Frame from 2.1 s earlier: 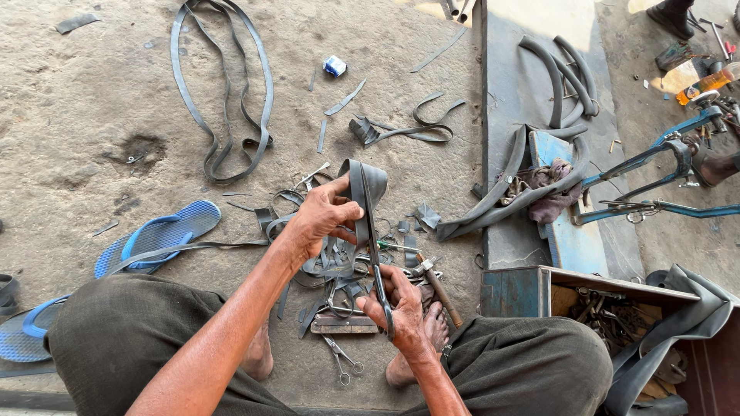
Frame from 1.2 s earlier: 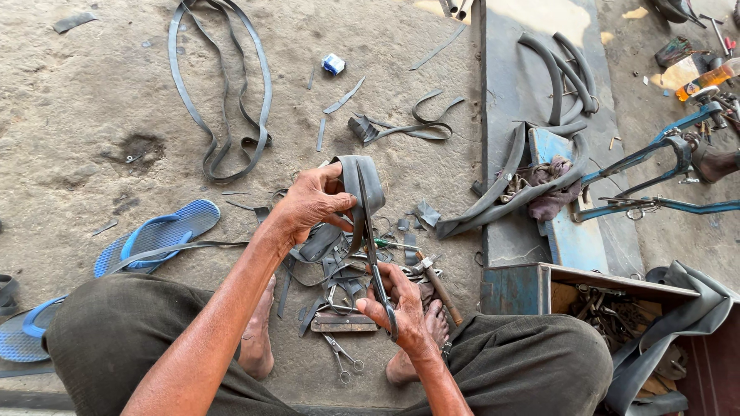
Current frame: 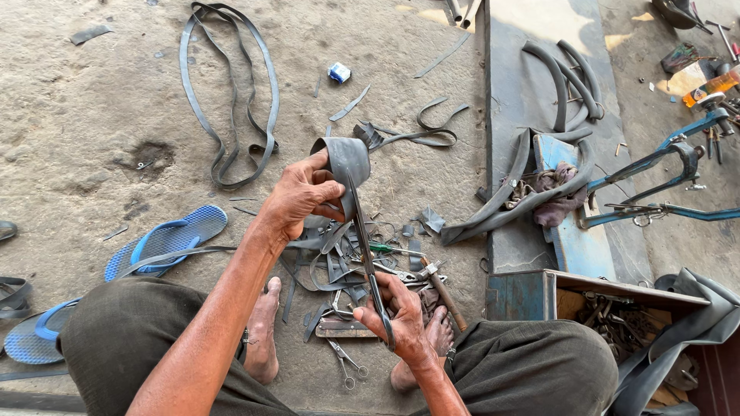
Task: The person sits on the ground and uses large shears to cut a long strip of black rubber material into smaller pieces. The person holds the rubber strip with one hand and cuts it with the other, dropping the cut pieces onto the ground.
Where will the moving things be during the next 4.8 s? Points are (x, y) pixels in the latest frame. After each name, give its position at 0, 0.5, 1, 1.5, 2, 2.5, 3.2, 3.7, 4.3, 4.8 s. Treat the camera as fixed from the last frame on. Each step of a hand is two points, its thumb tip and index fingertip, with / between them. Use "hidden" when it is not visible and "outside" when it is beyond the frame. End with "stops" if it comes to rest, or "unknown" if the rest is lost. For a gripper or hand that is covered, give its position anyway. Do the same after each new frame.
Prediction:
wide black rubber strip: (348, 168) (362, 180) (356, 180) (360, 179) (365, 182) (360, 185) (366, 186) (357, 184) (363, 182) (367, 188)
left hand: (342, 189)/(347, 156) (356, 207)/(363, 166) (354, 203)/(359, 178) (355, 203)/(362, 170) (359, 212)/(361, 168) (354, 194)/(358, 177) (361, 208)/(362, 172) (357, 206)/(362, 180) (359, 206)/(359, 164) (361, 211)/(361, 169)

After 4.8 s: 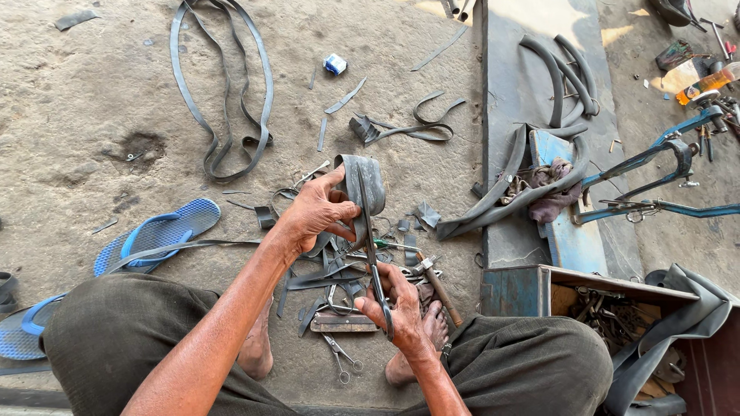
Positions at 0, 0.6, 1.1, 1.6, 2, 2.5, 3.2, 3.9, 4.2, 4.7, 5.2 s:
wide black rubber strip: (364, 186) (358, 180) (341, 166) (357, 182) (347, 176) (345, 163) (351, 170) (356, 174) (360, 179) (351, 176) (347, 167)
left hand: (358, 209)/(359, 166) (358, 210)/(355, 169) (337, 184)/(341, 159) (350, 205)/(352, 167) (348, 206)/(354, 175) (344, 191)/(346, 152) (351, 206)/(350, 162) (353, 206)/(357, 165) (354, 206)/(351, 163) (350, 193)/(356, 178) (343, 199)/(350, 166)

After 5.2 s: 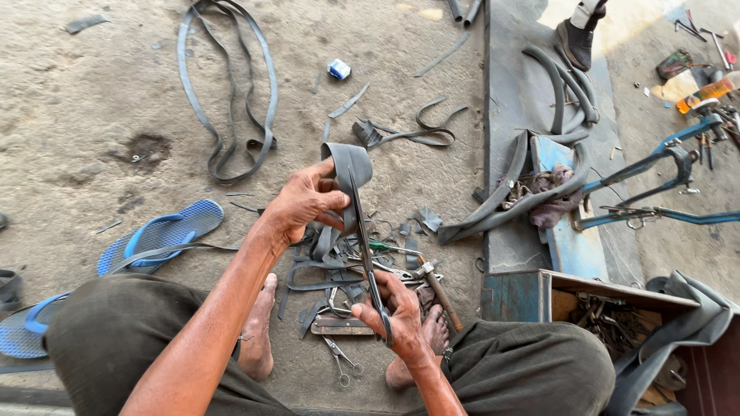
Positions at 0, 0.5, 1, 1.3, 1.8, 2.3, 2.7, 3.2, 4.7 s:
left hand: (347, 201)/(354, 168) (353, 207)/(359, 176) (337, 180)/(343, 170) (342, 193)/(349, 169) (353, 206)/(360, 176) (337, 183)/(343, 170) (346, 199)/(349, 159) stops

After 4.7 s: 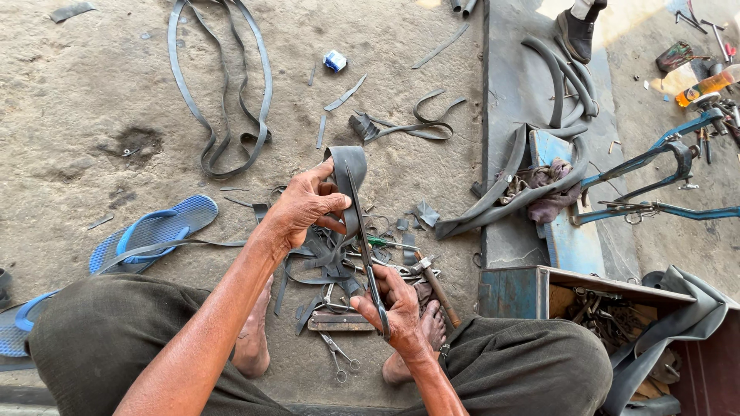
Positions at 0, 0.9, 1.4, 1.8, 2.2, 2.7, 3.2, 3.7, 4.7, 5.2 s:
wide black rubber strip: (348, 171) (355, 183) (352, 180) (341, 179) (334, 163) (349, 172) (345, 174) (350, 188) (357, 195) (363, 205)
left hand: (348, 201)/(345, 164) (351, 201)/(358, 177) (351, 202)/(355, 175) (327, 173)/(329, 182) (330, 182)/(335, 158) (347, 195)/(349, 165) (337, 180)/(345, 168) (345, 196)/(348, 193) (351, 207)/(356, 200) (357, 216)/(362, 206)

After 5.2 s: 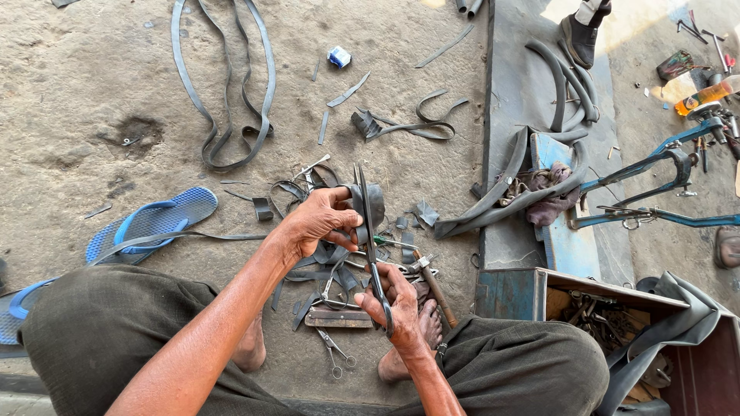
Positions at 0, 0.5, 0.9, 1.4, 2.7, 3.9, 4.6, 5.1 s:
large metal shears: (371, 248) (372, 248) (457, 201) (486, 199) (704, 241) (570, 198) (531, 203) (520, 197)
wide black rubber strip: (368, 207) (370, 208) (380, 217) (442, 244) (602, 206) (506, 231) (480, 236) (475, 231)
narrow black rubber loop: hidden hidden (367, 216) (388, 233) (315, 200) (277, 78) (285, 70) (285, 70)
left hand: (361, 218)/(366, 208) (363, 223)/(370, 215) (366, 228)/(378, 202) (378, 230)/(387, 220) (315, 186)/(324, 158) (270, 76)/(263, 42) (261, 188)/(247, 152) (203, 295)/(193, 296)
right hand: (358, 297)/(369, 269) (356, 295)/(367, 268) (418, 251)/(439, 220) (456, 242)/(461, 221) (698, 213)/(706, 196) (528, 238)/(541, 225) (501, 244)/(517, 229) (498, 231)/(504, 213)

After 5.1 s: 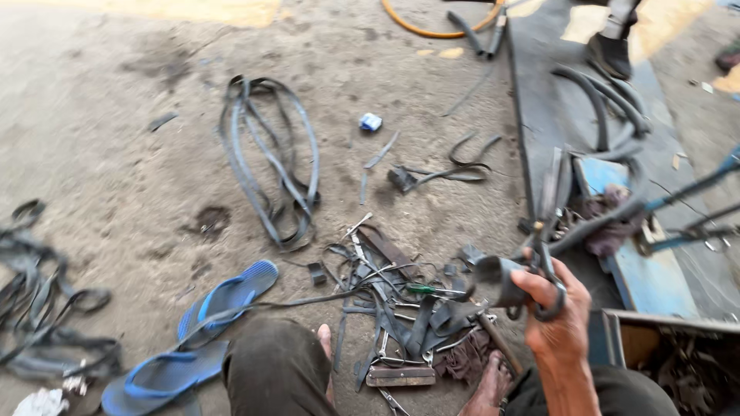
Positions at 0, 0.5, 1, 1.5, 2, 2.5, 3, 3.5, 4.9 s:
large metal shears: (541, 235) (492, 217) (468, 237) (485, 217) (461, 217) (426, 248) (447, 239) (436, 234) (439, 237)
wide black rubber strip: (497, 281) (460, 279) (439, 240) (394, 229) (380, 225) (396, 244) (402, 272) (401, 267) (333, 137)
left hand: (245, 378)/(239, 378) (373, 274)/(399, 294) (438, 243)/(437, 213) (393, 216)/(383, 191) (375, 217)/(365, 181) (390, 237)/(380, 205) (403, 267)/(394, 236) (400, 267)/(401, 231) (329, 125)/(325, 108)
right hand: (522, 278)/(528, 254) (474, 286)/(485, 239) (456, 296)/(474, 243) (465, 267)/(474, 235) (447, 267)/(452, 235) (416, 278)/(407, 272) (431, 268)/(432, 253) (416, 270)/(424, 250) (429, 281)/(432, 256)

